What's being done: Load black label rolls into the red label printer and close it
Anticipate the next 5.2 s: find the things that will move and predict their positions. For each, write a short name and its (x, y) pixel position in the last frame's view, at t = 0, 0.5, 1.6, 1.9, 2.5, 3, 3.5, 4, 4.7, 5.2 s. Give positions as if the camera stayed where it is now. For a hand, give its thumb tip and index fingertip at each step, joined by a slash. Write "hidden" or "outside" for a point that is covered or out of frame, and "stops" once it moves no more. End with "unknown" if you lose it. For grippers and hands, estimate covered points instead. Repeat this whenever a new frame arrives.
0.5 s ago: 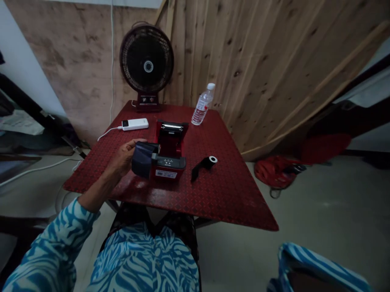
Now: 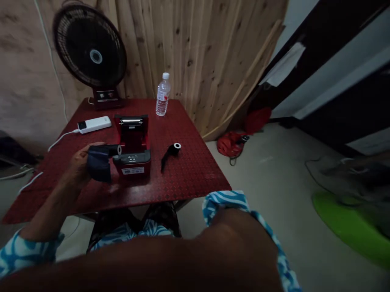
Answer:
black label roll: (104, 157) (104, 155) (123, 165) (124, 153) (132, 154) (132, 148) (132, 151) (134, 153) hidden hidden
left hand: (103, 154)/(101, 144) (104, 155)/(103, 147) (118, 164)/(115, 156) (122, 146)/(120, 142) (124, 148)/(132, 147) (128, 147)/(136, 143) (129, 164)/(133, 163) (125, 169)/(133, 166) (117, 161)/(123, 151) (116, 155)/(116, 144)

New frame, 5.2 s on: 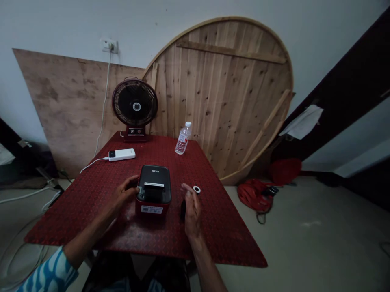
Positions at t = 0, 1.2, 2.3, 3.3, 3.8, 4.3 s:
black label roll: hidden (154, 183) (154, 180) (115, 175) (114, 178) (114, 179)
left hand: (140, 187)/(140, 176) (138, 183)/(146, 189) (155, 180)/(157, 177) (117, 179)/(117, 172) (116, 183)/(114, 167) (122, 198)/(122, 185)
right hand: (188, 193)/(182, 185) (178, 203)/(173, 194) (176, 202)/(171, 195) (172, 204)/(170, 195) (171, 205)/(170, 195) (199, 193)/(200, 183)

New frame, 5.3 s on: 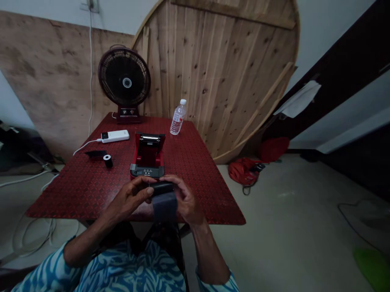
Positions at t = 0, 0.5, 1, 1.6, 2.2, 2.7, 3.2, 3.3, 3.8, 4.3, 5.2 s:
black label roll: (163, 193) (150, 193) (144, 160) (146, 160) (150, 164) stops
left hand: (154, 189)/(156, 184) (149, 200)/(155, 184) (142, 160)/(147, 154) (142, 159)/(147, 161) (150, 174)/(152, 173) (141, 183)/(150, 182) (133, 165)/(136, 159) (133, 158)/(132, 151) (136, 162)/(136, 151) (134, 167)/(137, 151) (138, 164)/(144, 166)
right hand: (170, 193)/(164, 181) (160, 191)/(158, 179) (182, 190)/(179, 183) (181, 193)/(177, 187) (179, 192)/(175, 188) (166, 134)/(163, 133) (164, 161)/(162, 156) (163, 160)/(162, 154) (164, 161)/(162, 152) (169, 164)/(165, 156) (169, 163)/(164, 156)

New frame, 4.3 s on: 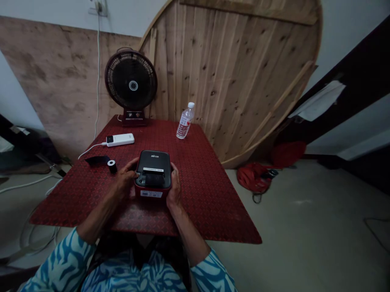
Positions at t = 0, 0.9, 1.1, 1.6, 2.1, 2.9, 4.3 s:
red label printer with black lid: (154, 174) (159, 174) (160, 175) (162, 174) (167, 173) stops
black label roll: (112, 166) (112, 166) (112, 166) (112, 166) (112, 166) (112, 166) (143, 198)
black label roll: (155, 170) (155, 170) (159, 165) (153, 165) (156, 164) (205, 181) (207, 188)
left hand: (139, 176)/(142, 157) (143, 172)/(149, 174) (152, 170)/(160, 165) (154, 168)/(157, 167) (153, 165)/(158, 160) (147, 174)/(149, 161) (136, 207)/(134, 194)
right hand: (175, 172)/(171, 163) (176, 172)/(170, 163) (175, 171)/(169, 164) (174, 171)/(169, 164) (176, 170)/(174, 163) (198, 183)/(200, 177) (159, 216)/(148, 202)

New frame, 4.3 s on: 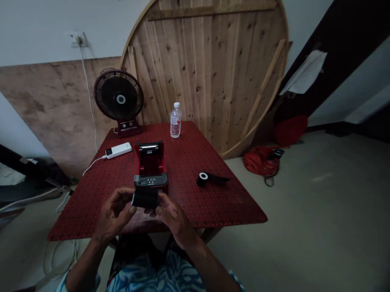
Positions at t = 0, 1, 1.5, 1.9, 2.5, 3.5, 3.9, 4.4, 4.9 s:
black label roll: (145, 199) (155, 211) (140, 210) (139, 157) (147, 159) (171, 197) (169, 198) (141, 160) (149, 169)
left hand: (136, 205)/(133, 195) (146, 225)/(148, 210) (138, 198)/(140, 188) (145, 164)/(145, 166) (149, 162)/(147, 164) (167, 206)/(172, 202) (160, 200)/(163, 188) (147, 167)/(143, 164) (151, 172)/(146, 171)
right hand: (155, 208)/(146, 199) (154, 222)/(146, 222) (157, 224)/(146, 210) (190, 205)/(184, 199) (188, 206)/(183, 201) (172, 209)/(167, 200) (167, 210)/(166, 209) (188, 204)/(181, 197) (184, 206)/(179, 200)

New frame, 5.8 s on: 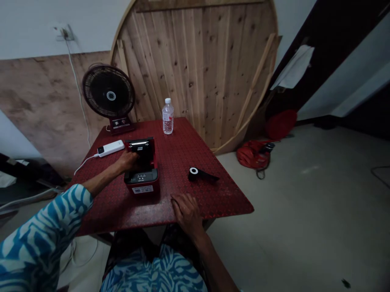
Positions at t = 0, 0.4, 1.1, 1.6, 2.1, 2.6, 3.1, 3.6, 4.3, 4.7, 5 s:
left hand: (140, 169)/(138, 167) (141, 168)/(141, 168) (137, 161)/(139, 160) (137, 174)/(141, 173) (140, 186)/(144, 184) (142, 191)/(146, 185) (132, 185)/(129, 169) (121, 173)/(124, 167) (128, 177)/(130, 164) (126, 176)/(128, 164) (134, 162)/(139, 159)
right hand: (175, 201)/(169, 196) (174, 202)/(170, 197) (174, 202)/(169, 197) (174, 201)/(169, 197) (166, 189)/(160, 185) (155, 139)/(149, 143) (160, 165)/(153, 166) (160, 168)/(154, 167) (162, 170)/(159, 163) (164, 181)/(161, 172) (171, 188)/(167, 180)

